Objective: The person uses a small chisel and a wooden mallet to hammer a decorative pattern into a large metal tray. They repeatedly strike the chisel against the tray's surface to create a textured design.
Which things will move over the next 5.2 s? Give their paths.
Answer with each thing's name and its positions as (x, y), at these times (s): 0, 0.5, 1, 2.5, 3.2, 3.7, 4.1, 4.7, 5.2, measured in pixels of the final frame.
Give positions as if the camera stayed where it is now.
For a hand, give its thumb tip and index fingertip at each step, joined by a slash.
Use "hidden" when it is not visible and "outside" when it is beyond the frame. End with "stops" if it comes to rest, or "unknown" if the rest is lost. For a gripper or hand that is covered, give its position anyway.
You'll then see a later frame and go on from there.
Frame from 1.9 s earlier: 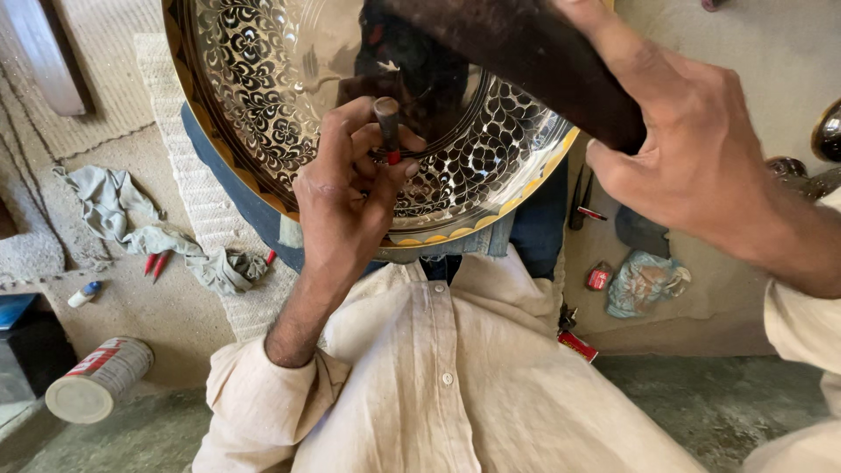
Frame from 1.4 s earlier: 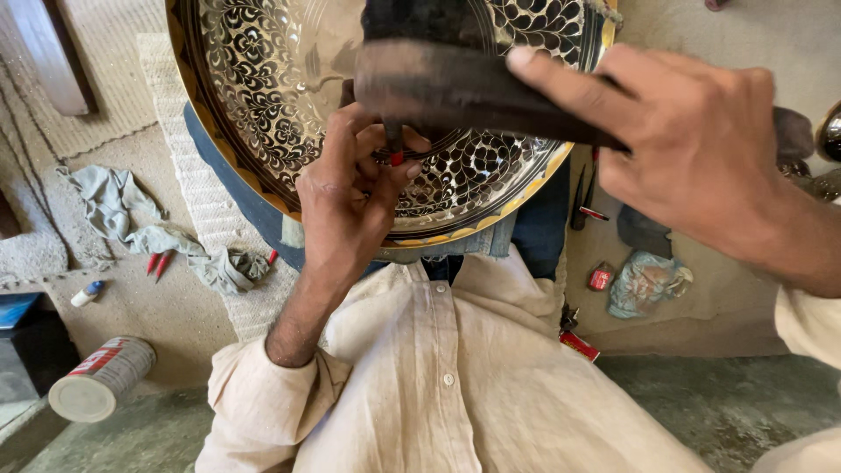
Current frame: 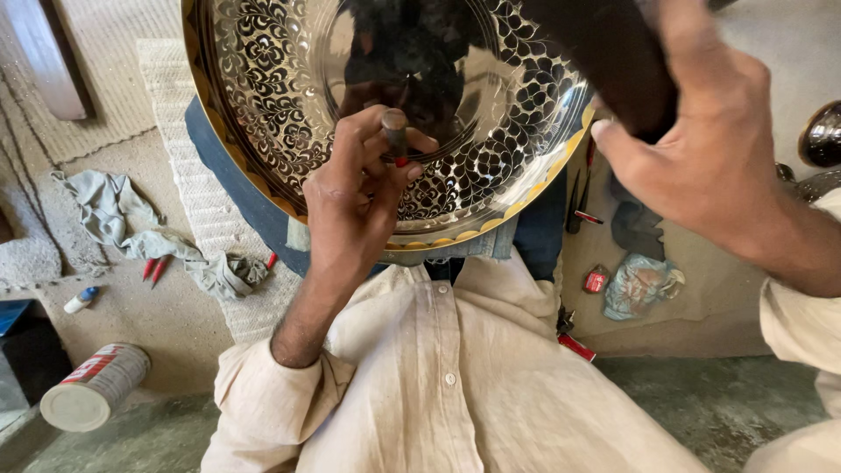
small metal chisel with red band: (397, 142) (378, 137) (411, 158) (421, 160) (422, 158) (421, 159) (418, 160) (401, 146) (412, 154)
dark wooden mallet: (618, 59) (530, 118) (632, 151) (564, 112) (546, 115) (544, 104) (537, 116) (546, 98) (550, 122)
left hand: (397, 158)/(392, 120) (406, 152)/(370, 107) (429, 183)/(407, 131) (429, 182)/(417, 134) (422, 182)/(419, 135) (420, 180)/(422, 133) (422, 177)/(418, 135) (423, 169)/(395, 118) (422, 169)/(405, 133)
right hand: (594, 105)/(618, 3) (588, 140)/(557, 65) (551, 202)/(599, 169) (605, 142)/(586, 48) (590, 137)/(551, 83) (600, 138)/(574, 42) (595, 137)/(556, 68) (599, 120)/(565, 52) (610, 137)/(570, 80)

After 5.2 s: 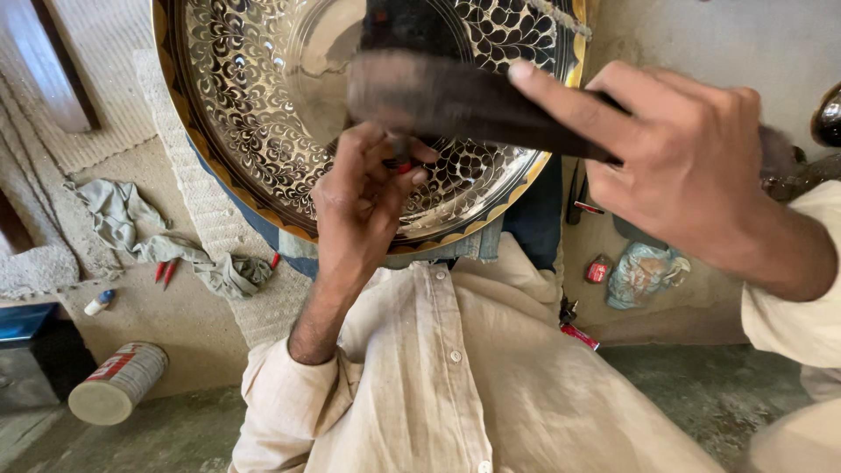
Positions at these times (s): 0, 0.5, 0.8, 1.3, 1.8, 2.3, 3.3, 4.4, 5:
small metal chisel with red band: (401, 152) (397, 147) (398, 146) (398, 145) (401, 147) (403, 149) (438, 164) (493, 206) (495, 208)
dark wooden mallet: (539, 113) (531, 103) (524, 92) (513, 91) (526, 64) (511, 94) (637, 174) (627, 219) (618, 211)
large engraved metal tray: (371, 66) (371, 66) (371, 66) (371, 66) (371, 66) (371, 66) (376, 65) (355, 97) (355, 97)
left hand: (412, 167)/(392, 131) (411, 167)/(391, 121) (407, 165)/(395, 120) (403, 165)/(393, 119) (410, 165)/(400, 121) (405, 163)/(397, 116) (441, 191)/(447, 132) (480, 234)/(525, 183) (477, 219)/(533, 187)
right hand: (602, 126)/(557, 70) (596, 128)/(550, 48) (590, 118)/(528, 45) (575, 119)/(527, 34) (574, 113)/(540, 19) (581, 114)/(523, 33) (548, 198)/(616, 159) (633, 242)/(699, 222) (628, 242)/(666, 178)

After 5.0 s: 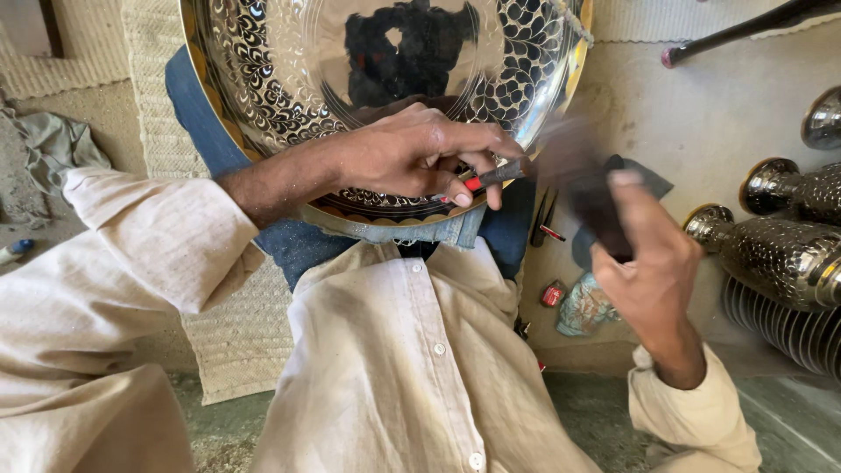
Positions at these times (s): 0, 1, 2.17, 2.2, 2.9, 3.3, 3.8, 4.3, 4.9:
small metal chisel with red band: (493, 177) (494, 180) (477, 133) (477, 135) (480, 145) (481, 146) (481, 149) (481, 154) (481, 156)
dark wooden mallet: (594, 204) (622, 191) (600, 160) (596, 156) (572, 120) (574, 122) (636, 99) (570, 136) (576, 139)
left hand: (473, 189)/(532, 160) (471, 182)/(530, 166) (469, 167)/(494, 102) (469, 168)/(493, 100) (468, 177)/(497, 113) (469, 177)/(500, 113) (471, 180)/(502, 115) (468, 178)/(504, 117) (462, 181)/(502, 125)
right hand: (596, 239)/(643, 169) (600, 231)/(636, 161) (597, 202)/(638, 135) (599, 199)/(639, 130) (588, 174)/(618, 87) (592, 175)/(621, 90) (588, 178)/(623, 87) (601, 172)/(630, 72) (613, 172)/(633, 93)

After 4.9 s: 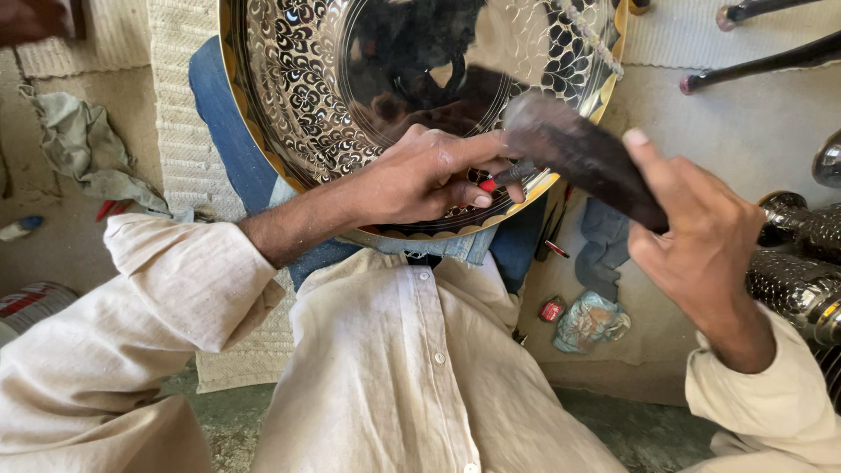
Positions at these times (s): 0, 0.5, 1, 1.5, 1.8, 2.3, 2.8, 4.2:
small metal chisel with red band: (506, 177) (500, 152) (507, 164) (501, 156) (510, 169) (518, 183) (522, 186) (520, 191)
dark wooden mallet: (602, 167) (725, 131) (604, 141) (594, 156) (623, 187) (742, 234) (664, 162) (671, 159)
large engraved metal tray: (423, 47) (423, 47) (423, 47) (423, 47) (421, 56) (426, 65) stops
left hand: (483, 200)/(531, 149) (487, 183)/(512, 115) (486, 189)/(527, 132) (496, 182)/(538, 127) (498, 197)/(536, 135) (495, 210)/(541, 158) (501, 212)/(544, 156) (493, 215)/(548, 165)
right hand: (634, 203)/(668, 130) (650, 185)/(754, 120) (618, 196)/(656, 102) (584, 207)/(642, 137) (532, 208)/(586, 188) (640, 227)/(769, 204) (607, 235)/(673, 160) (621, 228)/(669, 166)

